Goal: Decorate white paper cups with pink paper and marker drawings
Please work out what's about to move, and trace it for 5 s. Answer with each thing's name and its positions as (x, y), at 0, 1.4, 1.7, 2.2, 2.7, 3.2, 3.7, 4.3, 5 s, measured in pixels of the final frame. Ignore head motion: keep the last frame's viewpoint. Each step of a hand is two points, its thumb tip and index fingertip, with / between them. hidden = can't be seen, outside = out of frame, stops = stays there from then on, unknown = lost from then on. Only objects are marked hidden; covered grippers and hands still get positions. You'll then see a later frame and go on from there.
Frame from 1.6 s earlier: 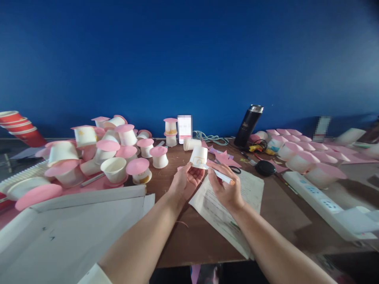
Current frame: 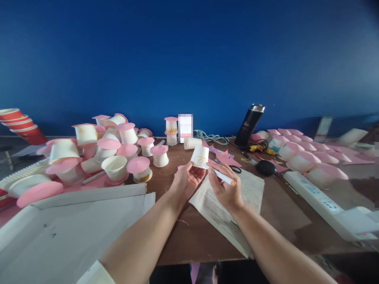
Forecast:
white marker with orange end: (223, 177) (222, 177) (226, 176) (222, 167) (227, 171) (226, 164) (224, 176) stops
left hand: (192, 162)/(195, 160) (192, 162)/(195, 160) (192, 161)/(195, 159) (192, 160)/(196, 159) (204, 166)/(204, 165) (204, 167)/(202, 164) (200, 164)/(196, 164) (201, 165)/(199, 165) (201, 165)/(199, 164)
right hand: (211, 170)/(206, 166) (210, 170)/(205, 165) (213, 169)/(208, 163) (212, 161)/(212, 161) (213, 163)/(215, 161) (218, 159)/(216, 157) (211, 170)/(207, 165) stops

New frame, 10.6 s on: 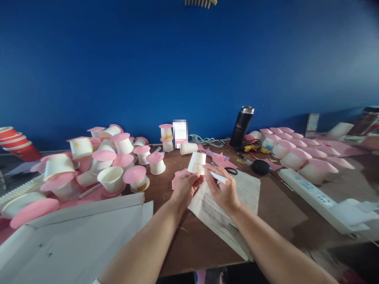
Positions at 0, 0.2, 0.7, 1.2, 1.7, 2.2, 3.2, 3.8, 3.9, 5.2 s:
left hand: (203, 171)/(199, 172) (203, 171)/(199, 174) (204, 172)/(202, 173) (204, 172)/(201, 172) (204, 172)/(202, 172) (204, 172)/(202, 172) (200, 171)/(198, 169) (194, 170)/(191, 168) (195, 170)/(192, 169) (197, 171)/(196, 168)

